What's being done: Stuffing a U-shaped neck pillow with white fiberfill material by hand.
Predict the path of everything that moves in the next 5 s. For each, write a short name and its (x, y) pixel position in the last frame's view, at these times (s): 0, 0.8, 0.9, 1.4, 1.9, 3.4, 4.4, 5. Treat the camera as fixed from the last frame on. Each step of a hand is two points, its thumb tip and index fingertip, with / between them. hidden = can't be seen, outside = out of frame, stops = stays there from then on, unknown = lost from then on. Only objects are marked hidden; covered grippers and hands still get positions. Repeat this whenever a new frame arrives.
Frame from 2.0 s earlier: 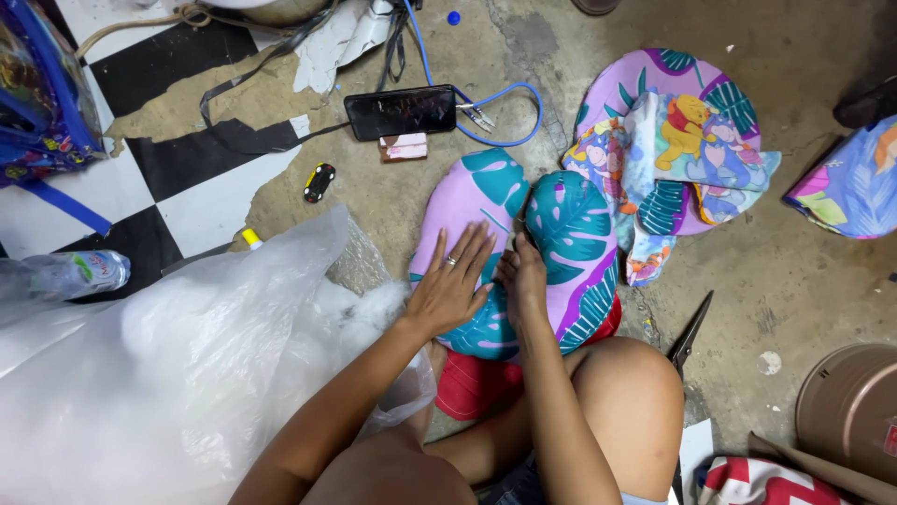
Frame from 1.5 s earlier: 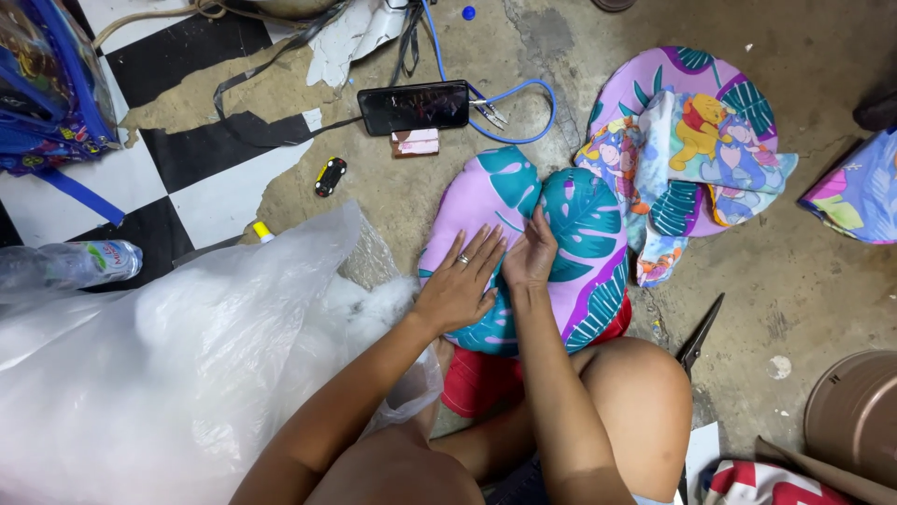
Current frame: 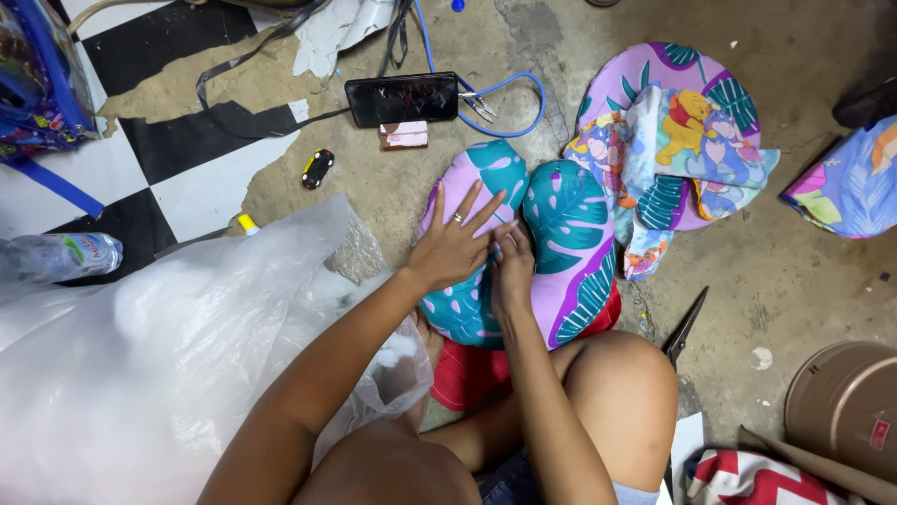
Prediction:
left hand: (491, 246)/(508, 221) (499, 247)/(499, 225) (489, 228)/(491, 226) (517, 176)/(512, 168) (484, 170)/(479, 163) (494, 209)/(502, 172) (491, 223)/(502, 191) (491, 230)/(501, 190)
right hand: (500, 222)/(508, 213) (514, 196)/(534, 185) (504, 180)/(533, 168) (505, 172)/(514, 162) (494, 254)/(488, 257) (499, 255)/(501, 249) (512, 226)/(514, 223) (516, 251)/(503, 237)

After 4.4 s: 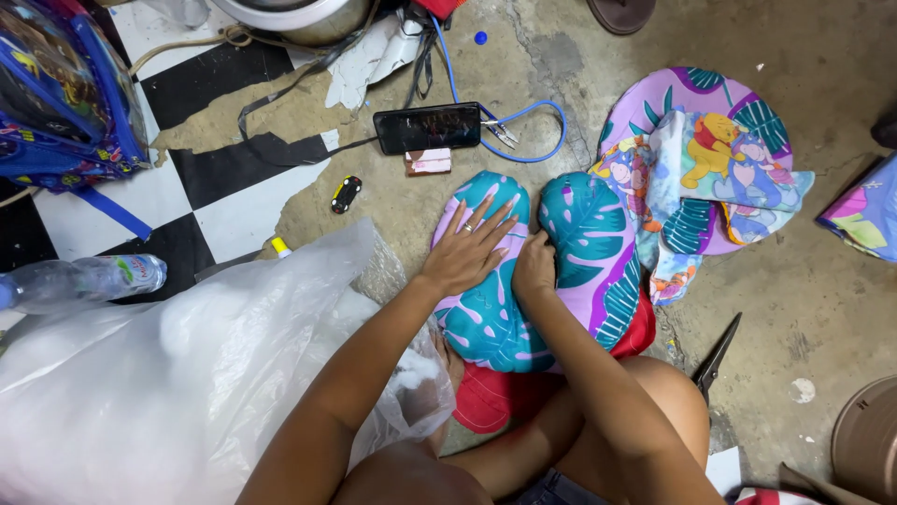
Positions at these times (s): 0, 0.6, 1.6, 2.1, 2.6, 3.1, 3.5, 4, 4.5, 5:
purple leaf-print stuffed neck pillow: (535, 276) (539, 282) (446, 298) (541, 272) (544, 262) (537, 255) (537, 259) stops
left hand: (507, 250)/(519, 218) (507, 255)/(518, 217) (438, 294)/(449, 257) (506, 231)/(523, 202) (502, 266)/(527, 242) (496, 267)/(523, 242) (498, 271)/(522, 249) (501, 269)/(520, 247) (549, 248)/(546, 208) (517, 235)/(522, 190)
right hand: (530, 250)/(532, 247) (533, 277)/(521, 263) (435, 289)/(449, 280) (519, 242)/(523, 245) (539, 207)/(517, 211) (544, 203)/(524, 208) (534, 193)/(512, 200) (526, 198)/(509, 203) (542, 240)/(543, 230) (557, 265)/(562, 247)

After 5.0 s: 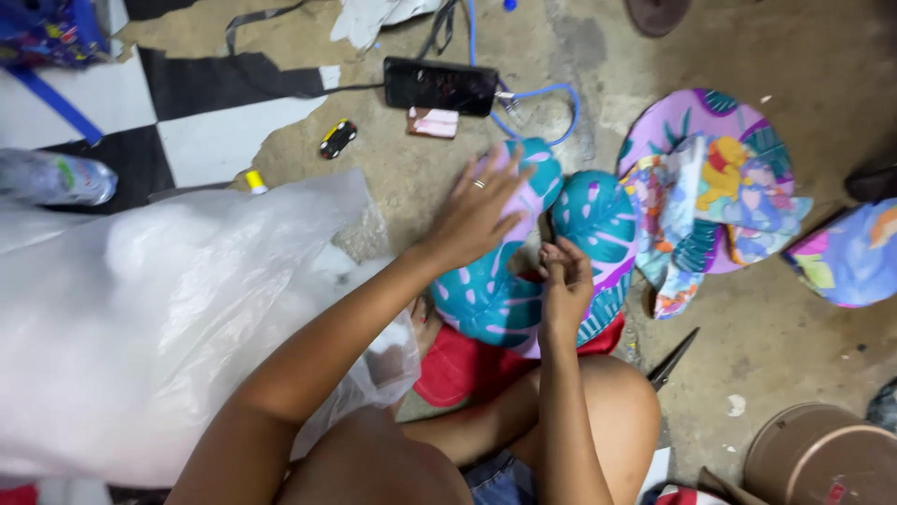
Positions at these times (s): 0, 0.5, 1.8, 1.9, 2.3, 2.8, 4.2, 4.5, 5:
left hand: (517, 219)/(532, 173) (373, 294)/(377, 269) (516, 264)/(530, 224) (516, 266)/(531, 226) (513, 266)/(533, 230) (505, 265)/(530, 231) (496, 230)/(470, 182) (511, 260)/(514, 217) (509, 272)/(506, 251)
right hand: (546, 255)/(554, 239) (368, 346)/(363, 330) (498, 244)/(495, 239) (503, 239)/(504, 245) (542, 216)/(507, 215) (554, 249)/(542, 238) (509, 210)/(497, 218) (509, 225)/(505, 229) (531, 213)/(510, 215)

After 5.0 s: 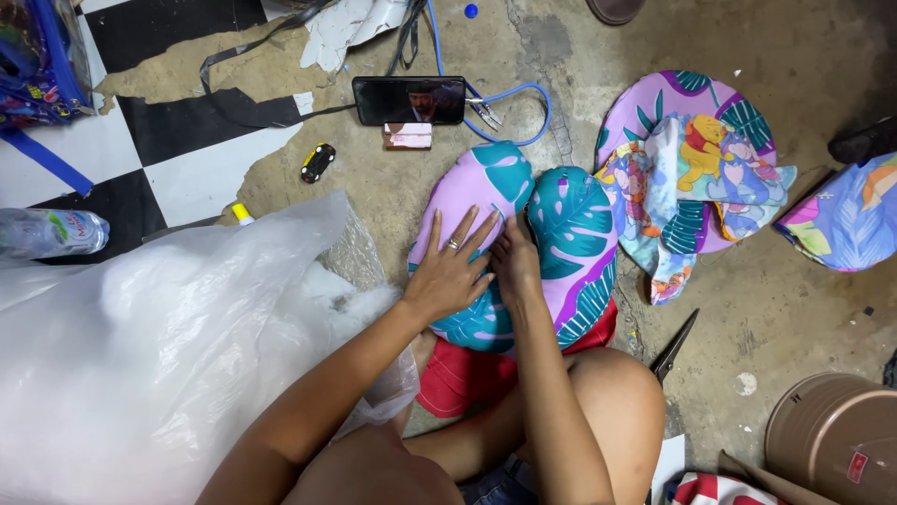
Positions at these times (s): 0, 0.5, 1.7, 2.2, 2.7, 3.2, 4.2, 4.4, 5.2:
left hand: (495, 272)/(492, 251) (480, 258)/(483, 242) (412, 294)/(442, 277) (490, 263)/(498, 222) (459, 245)/(447, 204) (463, 245)/(439, 223) (481, 268)/(447, 224) (460, 243)/(431, 220) (459, 270)/(446, 236)
right hand: (512, 211)/(494, 215) (502, 234)/(504, 228) (495, 388)/(490, 374) (543, 247)/(582, 216) (487, 249)/(501, 243) (483, 248)/(491, 241) (485, 221)/(459, 232) (462, 233)/(461, 247) (451, 233)/(456, 244)

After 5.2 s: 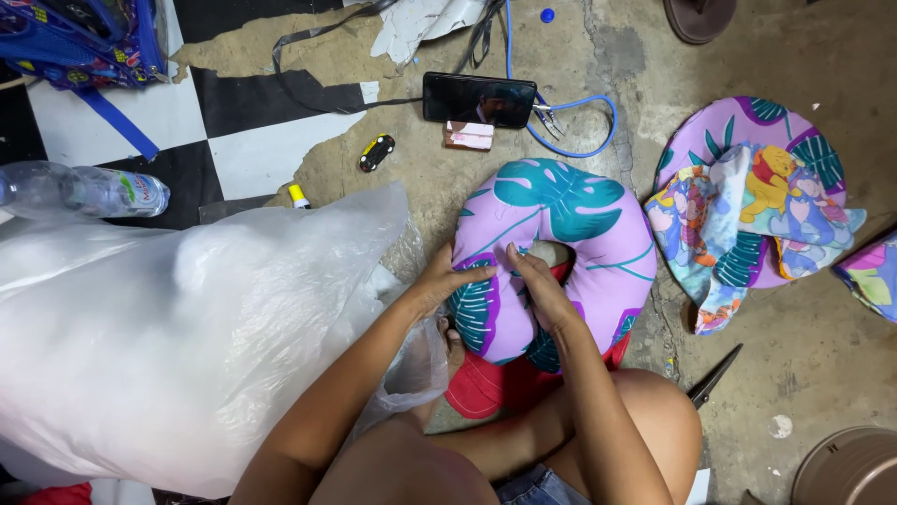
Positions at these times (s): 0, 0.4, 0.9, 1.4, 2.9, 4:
purple leaf-print stuffed neck pillow: (552, 261) (554, 263) (549, 264) (550, 264) (552, 257) (556, 288)
left hand: (505, 275)/(491, 237) (519, 289)/(503, 246) (493, 253)/(464, 229) (506, 247)/(478, 229) (517, 248)/(509, 209) (533, 230)/(513, 205)
right hand: (500, 236)/(498, 246) (503, 252)/(488, 253) (515, 250)/(501, 259) (503, 236)/(486, 240) (554, 249)/(544, 245) (555, 265)/(544, 276)

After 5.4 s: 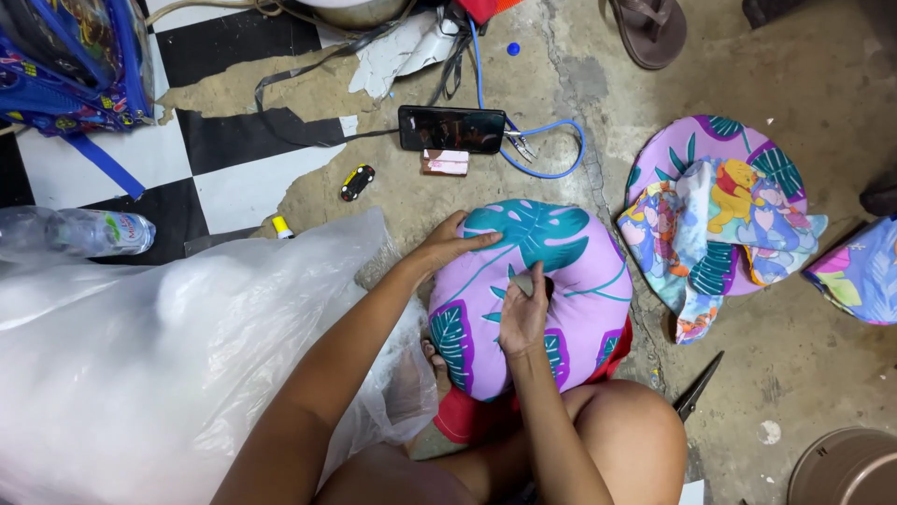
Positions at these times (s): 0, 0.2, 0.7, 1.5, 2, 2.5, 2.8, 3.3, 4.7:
handful of white fiberfill: hidden hidden hidden hidden hidden hidden hidden (385, 324) (523, 308)
left hand: (504, 235)/(487, 220) (503, 249)/(483, 209) (491, 275)/(476, 219) (501, 256)/(499, 196) (529, 278)/(543, 226) (388, 314)/(383, 277) (397, 365)/(378, 311) (354, 378)/(357, 324) (513, 316)/(513, 317)
right hand: (539, 258)/(499, 252) (546, 253)/(488, 242) (535, 254)/(499, 258) (537, 249)/(507, 244) (523, 258)/(522, 267) (363, 392)/(363, 337) (375, 364)/(376, 330) (380, 360)/(393, 314) (504, 300)/(504, 295)

